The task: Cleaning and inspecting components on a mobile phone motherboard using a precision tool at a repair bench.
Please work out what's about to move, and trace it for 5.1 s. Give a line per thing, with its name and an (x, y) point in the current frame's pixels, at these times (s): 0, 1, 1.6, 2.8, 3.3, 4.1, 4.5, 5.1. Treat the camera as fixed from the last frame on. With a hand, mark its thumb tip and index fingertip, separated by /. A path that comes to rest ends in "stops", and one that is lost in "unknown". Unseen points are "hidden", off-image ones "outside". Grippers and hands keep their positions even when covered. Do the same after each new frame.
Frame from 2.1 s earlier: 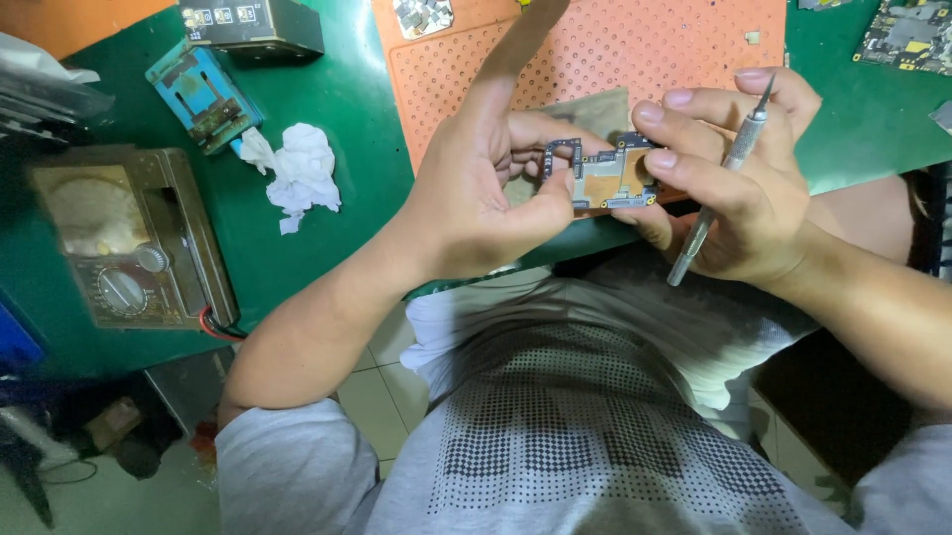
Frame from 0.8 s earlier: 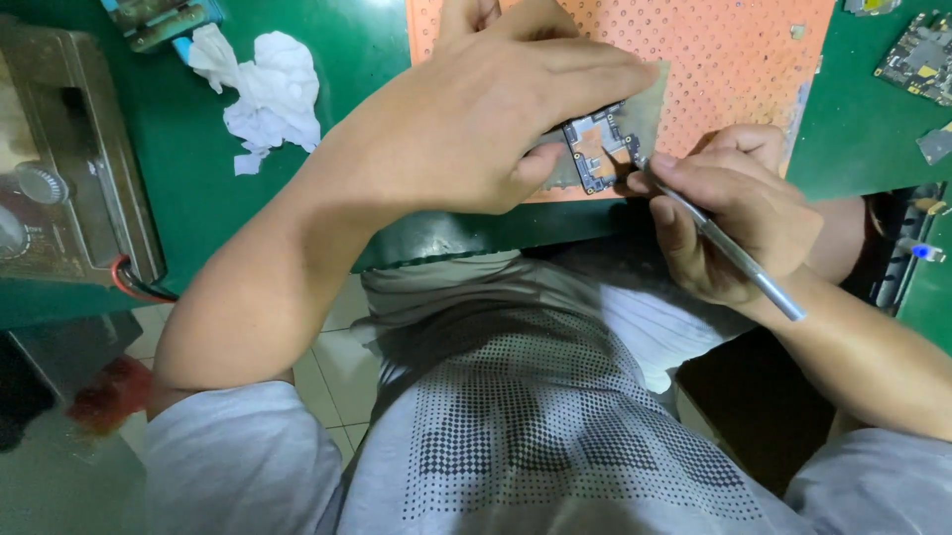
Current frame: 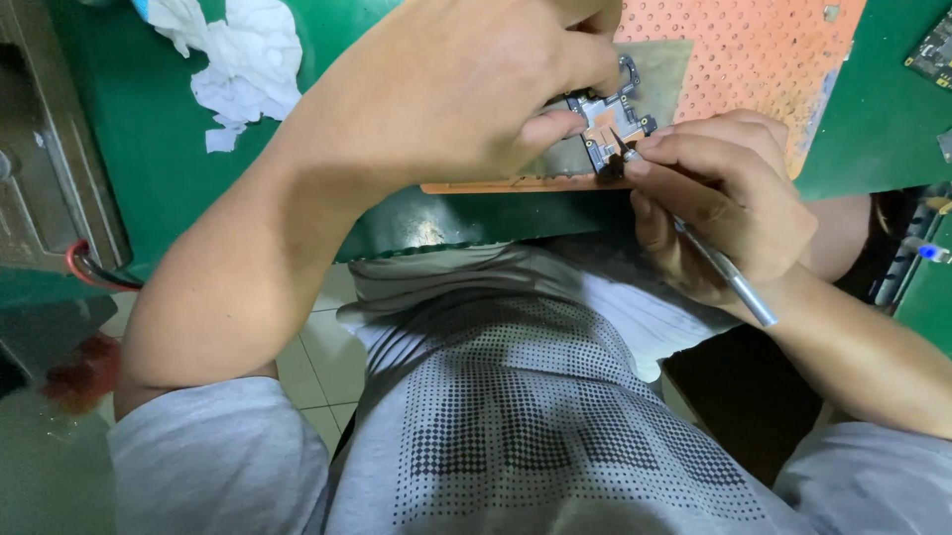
phone motherboard with copper shields: (608, 119) (604, 116) (604, 115) (616, 106) (622, 101) stops
silver precision knife: (699, 241) (679, 230) (676, 231) (739, 227) (683, 223) (674, 223) (692, 225) (682, 221)
left hand: (583, 132)/(574, 94) (602, 130)/(545, 106) (603, 131)/(549, 108) (571, 137)/(557, 105) (581, 149)/(578, 92) (576, 141)/(577, 86) stops
right hand: (644, 196)/(627, 169) (624, 178)/(624, 156) (621, 178)/(615, 159) (677, 183)/(672, 151) (628, 176)/(629, 143) (626, 175)/(625, 142) (640, 175)/(634, 144) (633, 182)/(629, 147)

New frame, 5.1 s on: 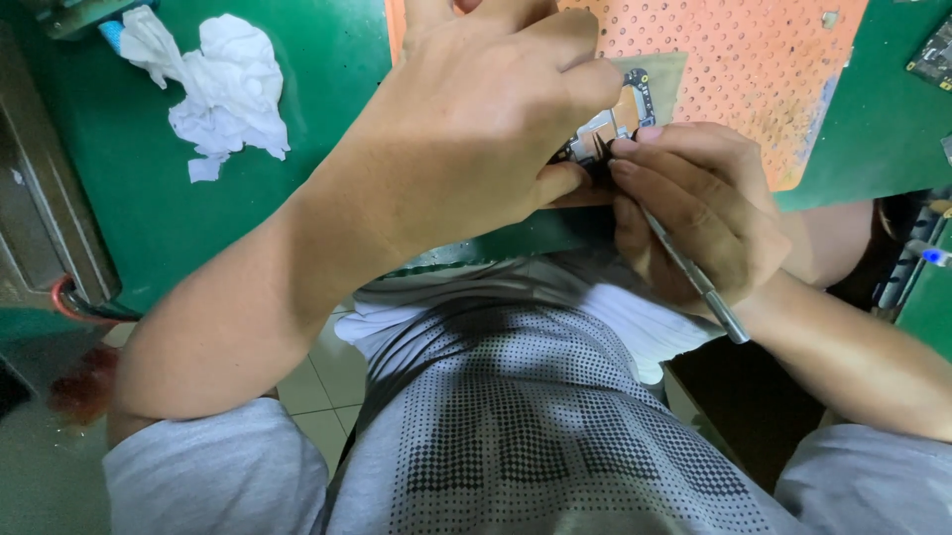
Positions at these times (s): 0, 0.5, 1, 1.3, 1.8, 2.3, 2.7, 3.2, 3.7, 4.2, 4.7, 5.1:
phone motherboard with copper shields: (607, 119) (608, 119) (608, 119) (609, 119) (609, 120) (609, 122) (607, 121) (606, 121) (605, 123) (586, 132) (577, 129) (577, 133)
silver precision knife: (674, 248) (665, 245) (663, 246) (664, 248) (667, 249) (669, 252) (673, 256) (675, 258) (675, 260) (690, 266) (661, 251) (663, 248)
left hand: (564, 154)/(567, 107) (572, 160)/(568, 107) (571, 161)/(571, 110) (568, 155)/(580, 106) (564, 151)/(574, 107) (566, 150)/(562, 109) (570, 148)/(561, 112) (568, 150)/(563, 112) (572, 152)/(568, 109) (550, 128)/(556, 127) (548, 140)/(559, 120) (580, 171)/(612, 109)
right hand: (623, 208)/(619, 170) (613, 202)/(609, 164) (614, 202)/(607, 167) (616, 207)/(607, 168) (618, 209)/(606, 173) (618, 212)/(609, 178) (619, 210)/(610, 180) (621, 212)/(610, 182) (621, 212)/(610, 185) (625, 229)/(612, 199) (601, 204)/(589, 173) (616, 204)/(601, 171)

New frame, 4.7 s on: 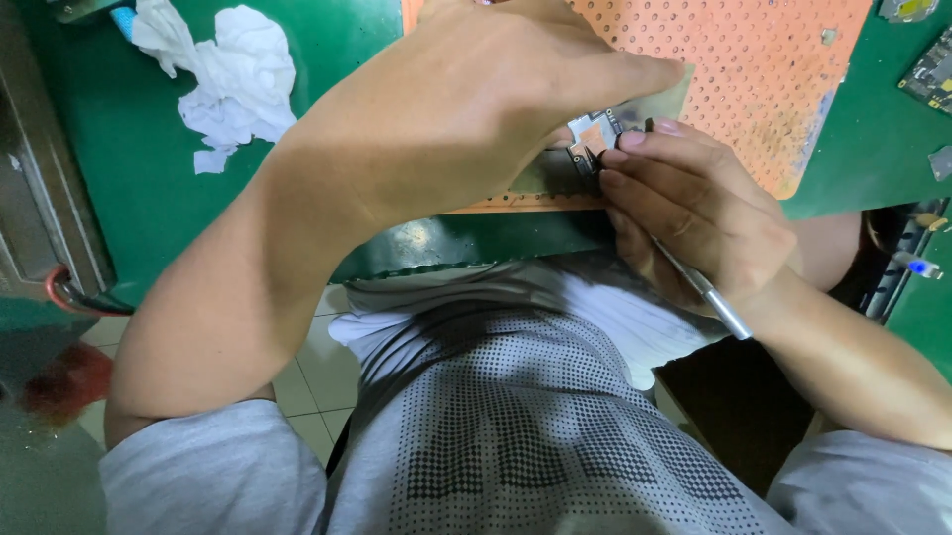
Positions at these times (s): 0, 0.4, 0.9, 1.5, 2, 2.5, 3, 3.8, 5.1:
phone motherboard with copper shields: (598, 134) (596, 138) (592, 137) (589, 137) (592, 133) (593, 130) (593, 132) (596, 134) (622, 122)
silver precision knife: (672, 256) (675, 252) (684, 256) (667, 250) (671, 249) (674, 257) (678, 260) (680, 262) (712, 239)
left hand: (567, 144)/(584, 124) (596, 175)/(633, 115) (594, 164)/(602, 110) (561, 170)/(623, 95) (580, 175)/(667, 43) (586, 161)/(664, 29) (591, 167)/(667, 30) (589, 161)/(666, 33) (580, 176)/(572, 107)
right hand: (614, 209)/(603, 177) (629, 209)/(615, 177) (625, 218)/(620, 193) (617, 214)/(605, 180) (619, 211)/(602, 183) (623, 222)/(603, 188) (622, 225)/(607, 194) (625, 225)/(613, 196) (661, 195)/(652, 164)

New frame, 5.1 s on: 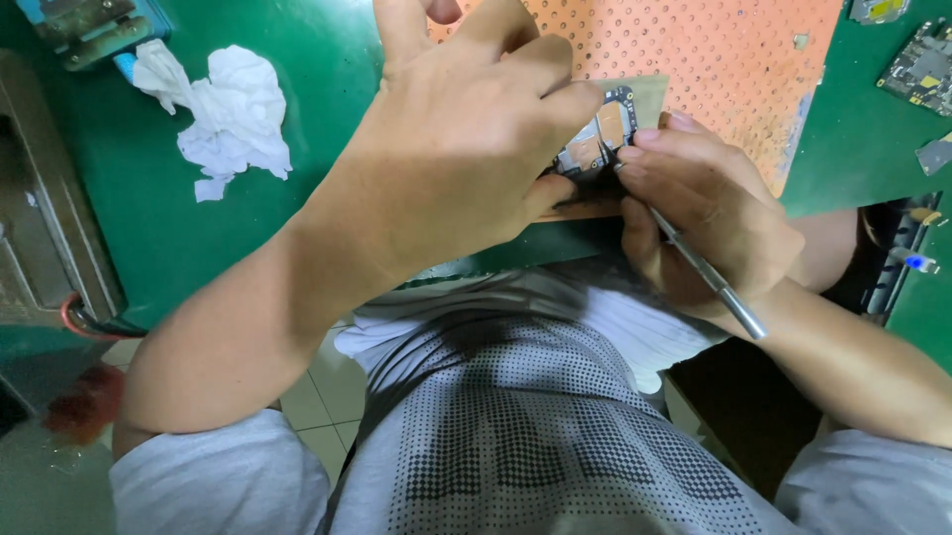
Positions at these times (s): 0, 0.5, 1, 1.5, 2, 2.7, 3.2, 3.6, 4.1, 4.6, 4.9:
silver precision knife: (683, 245) (666, 244) (662, 247) (663, 250) (668, 259) (671, 261) (721, 247) (662, 272) (644, 270) (642, 268) (636, 270)
left hand: (557, 187)/(543, 122) (564, 185)/(534, 130) (555, 180)/(541, 125) (544, 168)/(545, 120) (538, 165)/(542, 125) (552, 164)/(540, 128) (535, 165)/(545, 122) (549, 168)/(548, 122) (555, 172)/(558, 124) (552, 168)/(555, 122) (555, 176)/(550, 124)
right hand: (632, 204)/(623, 174) (616, 200)/(612, 171) (613, 201)/(610, 173) (616, 204)/(609, 176) (618, 207)/(606, 185) (622, 210)/(609, 187) (665, 215)/(651, 176) (609, 234)/(608, 205) (595, 242)/(596, 201) (592, 244)/(594, 201) (589, 249)/(593, 201)

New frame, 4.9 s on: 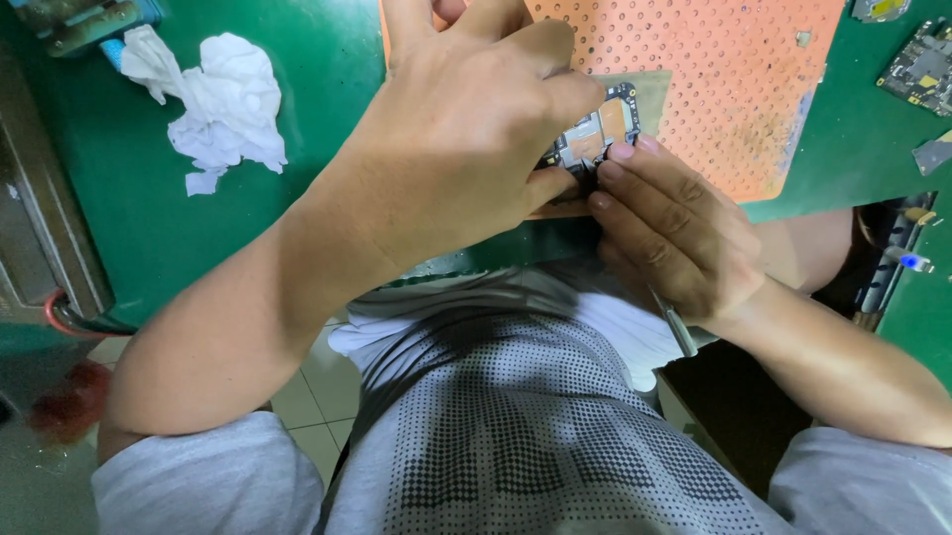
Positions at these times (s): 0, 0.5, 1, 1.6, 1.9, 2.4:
phone motherboard with copper shields: (591, 132) (589, 134) (591, 134) (589, 137) (589, 139) (615, 153)
silver precision knife: (641, 267) (647, 268) (646, 268) (647, 272) (646, 271) (719, 251)
left hand: (558, 172)/(554, 119) (558, 167)/(556, 119) (559, 168)/(567, 114) (557, 158)/(564, 115) (553, 153)/(558, 123) (605, 165)/(570, 148)
right hand: (593, 246)/(598, 198) (600, 240)/(602, 200) (594, 239)/(600, 198) (600, 250)/(602, 201) (602, 245)/(603, 196) (670, 216)/(665, 181)

